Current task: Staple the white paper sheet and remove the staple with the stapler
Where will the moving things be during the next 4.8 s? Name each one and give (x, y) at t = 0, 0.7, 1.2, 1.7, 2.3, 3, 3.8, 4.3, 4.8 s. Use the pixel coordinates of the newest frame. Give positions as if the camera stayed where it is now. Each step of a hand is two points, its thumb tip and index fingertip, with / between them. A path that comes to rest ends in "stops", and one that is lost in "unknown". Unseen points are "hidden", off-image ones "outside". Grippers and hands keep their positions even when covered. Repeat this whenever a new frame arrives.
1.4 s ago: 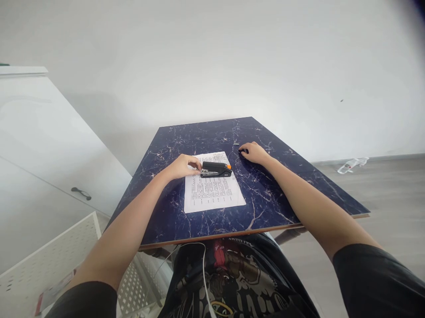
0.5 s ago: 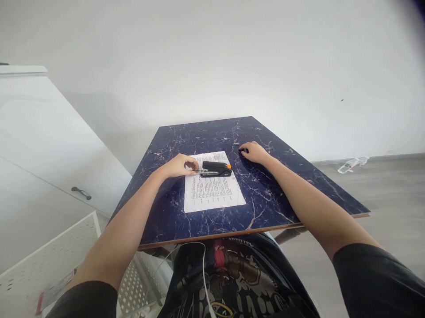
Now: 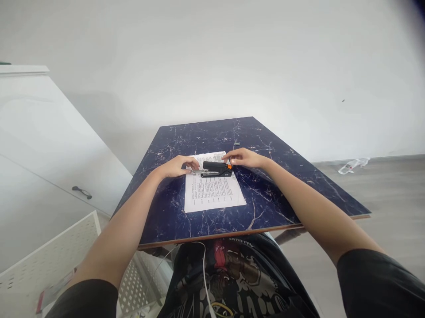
black stapler with orange button: (216, 169) (217, 168) (218, 169) (219, 168) (219, 168) (241, 162) (248, 177) stops
white printed paper sheets: (213, 183) (213, 183) (213, 183) (213, 183) (213, 183) (211, 185) (209, 194) stops
left hand: (191, 172)/(199, 169) (197, 171)/(203, 166) (203, 172)/(208, 167) (205, 171)/(208, 170) (205, 171)/(206, 171) (194, 169)/(198, 156) (193, 173)/(203, 165) stops
right hand: (229, 163)/(222, 160) (230, 178)/(221, 169) (231, 177)/(222, 169) (232, 176)/(222, 168) (231, 176)/(222, 169) (236, 165)/(234, 161) (245, 185)/(240, 181) (242, 187)/(237, 183) (242, 186)/(233, 183)

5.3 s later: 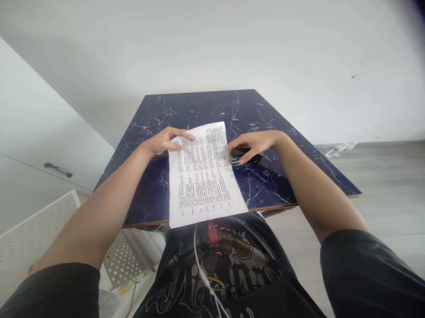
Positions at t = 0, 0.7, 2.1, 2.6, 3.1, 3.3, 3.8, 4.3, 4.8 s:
black stapler with orange button: (245, 155) (243, 155) (240, 154) (240, 154) (239, 154) (242, 153) (242, 152) (253, 145) (225, 149)
left hand: (185, 149)/(193, 141) (186, 149)/(195, 141) (187, 151)/(198, 142) (187, 151)/(198, 143) (188, 151)/(199, 143) (188, 151)/(198, 143) (184, 151)/(198, 145) (193, 154)/(200, 146) (197, 150)/(201, 142)
right hand: (240, 165)/(230, 162) (225, 134)/(241, 140) (227, 136)/(231, 151) (228, 137)/(230, 149) (226, 137)/(229, 149) (222, 140)/(225, 152) (233, 130)/(233, 145) (246, 153)/(248, 146) (217, 145)/(218, 139)

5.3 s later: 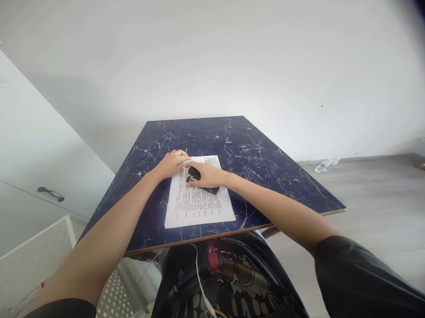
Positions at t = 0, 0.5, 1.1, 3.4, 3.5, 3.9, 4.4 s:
black stapler with orange button: (203, 180) (227, 174) (257, 168) (175, 183) (184, 179) (213, 172) (212, 172)
white printed paper sheets: (198, 190) (223, 184) (251, 177) (168, 191) (179, 187) (211, 179) (215, 181)
left hand: (186, 161)/(192, 161) (177, 157)/(187, 159) (177, 159)/(186, 163) (131, 155)/(132, 154) (132, 155)/(132, 155) (143, 149)/(149, 145) (188, 150)/(193, 155)
right hand: (187, 185)/(183, 169) (221, 178)/(215, 171) (247, 170)/(240, 161) (164, 177)/(151, 173) (174, 174)/(161, 169) (201, 165)/(190, 159) (225, 179)/(208, 169)

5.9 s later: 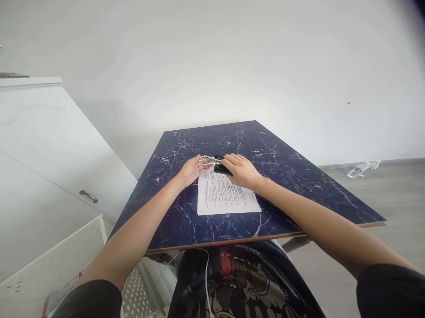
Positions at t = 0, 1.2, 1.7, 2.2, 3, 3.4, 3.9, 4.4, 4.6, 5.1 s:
black stapler with orange button: (228, 168) (231, 178) stops
small silver strip of staples: (209, 158) (209, 157) (217, 167) (246, 155) (256, 149) stops
left hand: (203, 154)/(208, 160) (211, 160)/(212, 159) (219, 171)/(218, 171) (172, 163)/(174, 156) (192, 159)/(196, 156) (209, 169)/(212, 162) (209, 167)/(210, 165) (211, 175)/(211, 169) (213, 179)/(213, 174) (213, 181)/(214, 177)
right hand: (228, 169)/(223, 169) (222, 175)/(219, 166) (221, 167)/(218, 166) (246, 155)/(250, 153) (258, 151)/(260, 149) (256, 154)/(256, 152) (256, 155)/(254, 153) stops

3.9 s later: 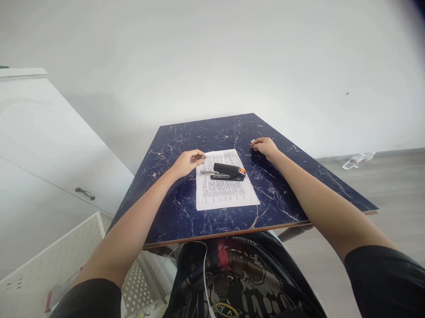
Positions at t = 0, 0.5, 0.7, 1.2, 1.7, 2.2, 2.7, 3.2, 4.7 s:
black stapler with orange button: (228, 172) (228, 172) (228, 172) (228, 172) (228, 172) (228, 172) (229, 172) (229, 172) (251, 158)
left hand: (205, 161)/(207, 159) (208, 169)/(207, 163) (209, 174)/(209, 168) (210, 176)/(211, 171) (210, 176)/(211, 172) (202, 175)/(207, 169) (212, 170)/(219, 168) (212, 168)/(214, 165) (203, 163)/(206, 157)
right hand: (254, 148)/(251, 147) (252, 148)/(250, 147) (252, 148)/(250, 147) (252, 148)/(250, 148) (252, 148)/(250, 148) (242, 148)/(241, 149) (222, 177)/(222, 169) (223, 176)/(224, 171) (247, 158)/(242, 155)

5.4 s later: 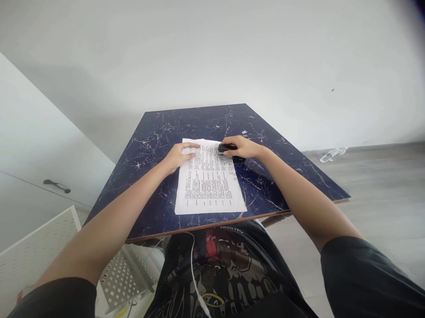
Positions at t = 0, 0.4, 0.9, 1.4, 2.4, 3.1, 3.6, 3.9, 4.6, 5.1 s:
black stapler with orange button: (231, 151) (230, 151) (229, 152) (228, 153) (234, 149) (236, 148) (236, 148) (236, 148) (211, 162) (212, 164)
left hand: (196, 155)/(200, 147) (195, 155)/(199, 148) (195, 156)/(199, 148) (196, 157)/(199, 149) (187, 159)/(190, 149) (203, 164)/(210, 154) stops
right hand: (222, 152)/(220, 151) (218, 138)/(227, 152) (218, 140)/(225, 153) (215, 147)/(224, 153) (224, 155)/(231, 151) (231, 154)/(233, 150) (231, 154)/(232, 150) (231, 154)/(232, 150) (208, 167)/(209, 162) (208, 170)/(202, 162)

